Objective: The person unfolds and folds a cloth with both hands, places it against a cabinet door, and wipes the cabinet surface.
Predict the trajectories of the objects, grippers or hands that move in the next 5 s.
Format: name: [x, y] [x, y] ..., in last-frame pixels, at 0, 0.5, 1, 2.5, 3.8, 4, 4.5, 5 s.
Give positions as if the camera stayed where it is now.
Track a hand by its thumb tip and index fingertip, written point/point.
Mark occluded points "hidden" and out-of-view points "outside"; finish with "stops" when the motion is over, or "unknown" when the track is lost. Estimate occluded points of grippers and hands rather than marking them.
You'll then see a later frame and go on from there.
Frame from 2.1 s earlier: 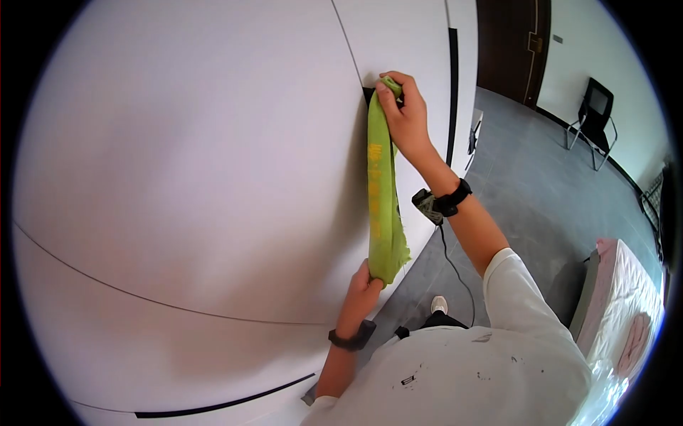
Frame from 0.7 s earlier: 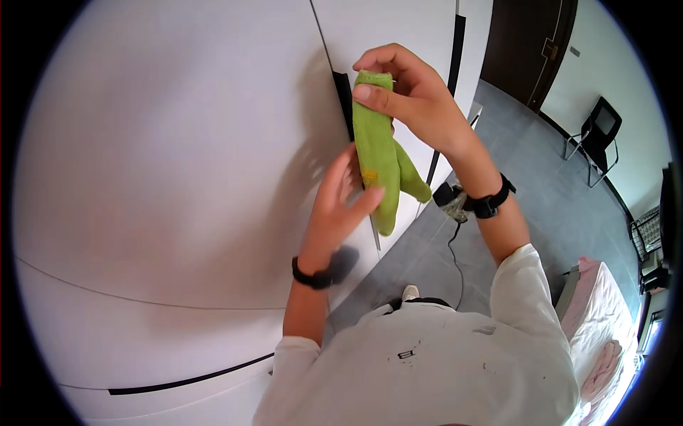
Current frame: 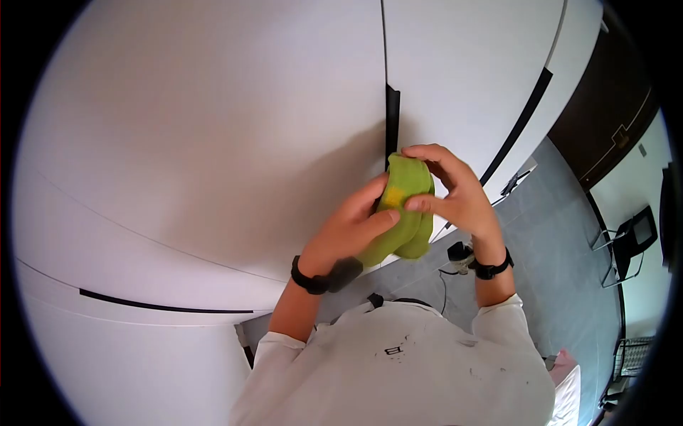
green cloth with yellow lettering: [406, 208] [433, 188] [406, 190] [264, 257] [310, 221] [300, 228] [235, 251] [134, 284]
left hand: [400, 211]/[408, 185] [425, 243]/[420, 223] [356, 254]/[352, 239] [205, 283]/[199, 267] [222, 249]/[223, 232] [223, 264]/[221, 247] [180, 279]/[171, 269] [106, 284]/[93, 286]
right hand: [408, 202]/[408, 155] [456, 130]/[458, 106] [451, 119]/[467, 106] [349, 234]/[338, 210] [420, 184]/[423, 186] [413, 184]/[414, 181] [344, 180]/[349, 174] [187, 248]/[190, 239]

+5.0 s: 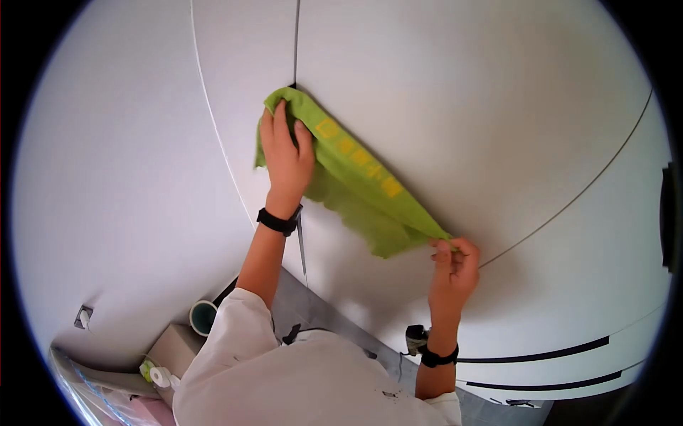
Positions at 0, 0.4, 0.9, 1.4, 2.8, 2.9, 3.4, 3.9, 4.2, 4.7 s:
green cloth with yellow lettering: [350, 181] [351, 188] [404, 236] [463, 332] [258, 63] [258, 60] [320, 101] [428, 259] [425, 284] [434, 291]
left hand: [305, 123]/[288, 101] [300, 103]/[295, 97] [344, 154]/[333, 150] [472, 316]/[474, 313] [250, 14]/[245, 13] [254, 17]/[248, 16] [284, 46]/[285, 46] [428, 207]/[443, 203] [440, 254]/[445, 251] [442, 269]/[447, 262]
right hand: [445, 246]/[453, 243] [429, 259]/[436, 256] [449, 286]/[450, 286] [468, 348]/[466, 350] [284, 122]/[300, 128] [276, 104]/[292, 111] [393, 175]/[400, 181] [457, 307]/[452, 308] [450, 308]/[447, 310] [446, 307]/[443, 310]

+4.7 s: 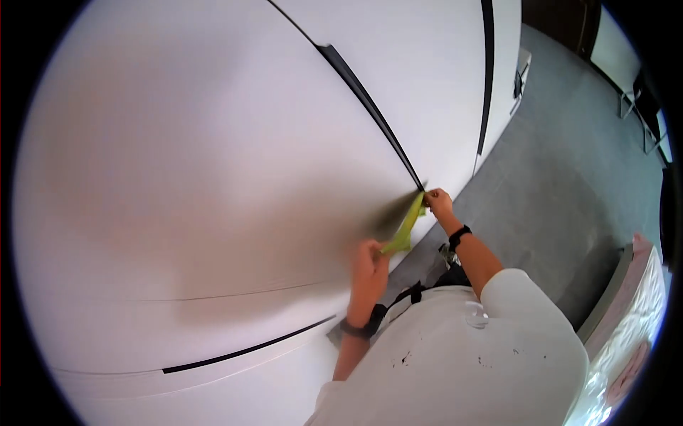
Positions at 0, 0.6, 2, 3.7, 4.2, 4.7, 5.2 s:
green cloth with yellow lettering: [406, 227] [410, 159] [359, 157] [431, 155] [388, 113] [237, 137] [151, 163]
left hand: [383, 253]/[378, 247] [393, 296]/[378, 277] [328, 277]/[320, 264] [401, 149]/[390, 149] [318, 95]/[304, 87] [130, 120]/[127, 135] [138, 254]/[142, 251]
right hand: [424, 194]/[427, 195] [378, 49]/[376, 43] [349, 26]/[360, 26] [458, 147]/[460, 150] [441, 103]/[443, 103] [379, 85]/[380, 78] [170, 44]/[171, 28]

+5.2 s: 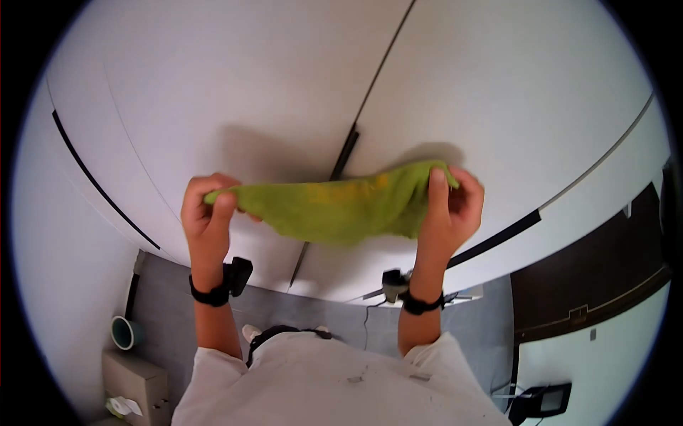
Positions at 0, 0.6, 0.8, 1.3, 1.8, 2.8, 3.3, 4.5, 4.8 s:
green cloth with yellow lettering: [339, 208] [217, 213] [208, 212] [245, 198] [217, 194] [127, 235] [141, 237] [331, 220] [326, 210]
left hand: [228, 193]/[226, 186] [140, 245]/[146, 237] [132, 240]/[141, 231] [162, 215]/[165, 214] [163, 199]/[168, 198] [131, 228]/[135, 230] [139, 241]/[140, 235] [228, 265]/[230, 265] [216, 254]/[219, 256]
right hand: [434, 176]/[447, 171] [380, 152]/[388, 136] [378, 151]/[386, 136] [413, 161]/[420, 145] [378, 126]/[392, 125] [111, 222]/[109, 218] [116, 220]/[121, 217] [426, 143]/[430, 140] [423, 145]/[430, 140]

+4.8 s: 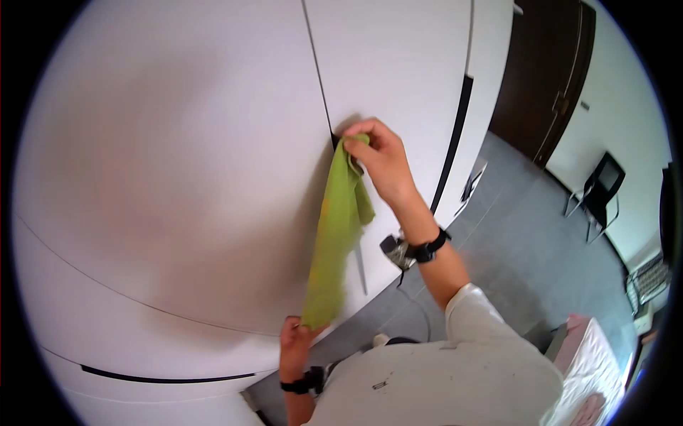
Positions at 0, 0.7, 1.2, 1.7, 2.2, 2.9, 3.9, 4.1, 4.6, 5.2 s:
green cloth with yellow lettering: [336, 229] [320, 245] [328, 238] [330, 230] [333, 229] [345, 215] [317, 252] [304, 273] [302, 231] [328, 236]
left hand: [304, 325]/[306, 324] [293, 328]/[293, 325] [292, 310]/[290, 307] [292, 316]/[292, 314] [287, 322]/[289, 322] [292, 320]/[295, 319] [269, 335]/[270, 334] [232, 335]/[232, 335] [207, 307]/[198, 304] [245, 302]/[242, 299]
right hand: [346, 141]/[347, 135] [350, 133]/[342, 133] [368, 123]/[368, 120] [361, 129]/[358, 124] [357, 131]/[356, 121] [375, 123]/[381, 113] [354, 150]/[351, 141] [367, 180]/[363, 173] [376, 146]/[375, 138] [399, 164]/[396, 160]

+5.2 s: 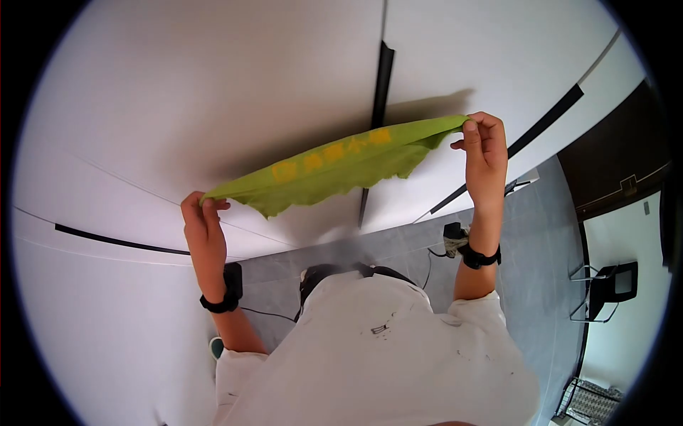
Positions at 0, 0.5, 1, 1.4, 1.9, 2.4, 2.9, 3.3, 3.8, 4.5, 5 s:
green cloth with yellow lettering: [336, 165] [402, 207] [381, 243] [385, 239] [370, 242] [338, 246] [305, 175] [283, 104] [359, 86] [366, 61] [387, 72]
left hand: [206, 203]/[206, 197] [234, 261]/[246, 235] [306, 258]/[306, 242] [293, 247]/[301, 244] [263, 270]/[250, 245] [238, 279]/[227, 261] [152, 223]/[143, 207] [115, 159]/[117, 141] [183, 104]/[165, 80] [289, 77]/[212, 29] [316, 97]/[253, 41]
right hand: [473, 124]/[471, 117] [521, 196]/[504, 169] [453, 230]/[450, 203] [464, 214]/[459, 209] [466, 208]/[462, 201] [429, 186]/[422, 170] [462, 89]/[469, 83] [478, 33]/[491, 26] [531, 57]/[531, 44] [540, 70]/[541, 57] [533, 72]/[536, 63]

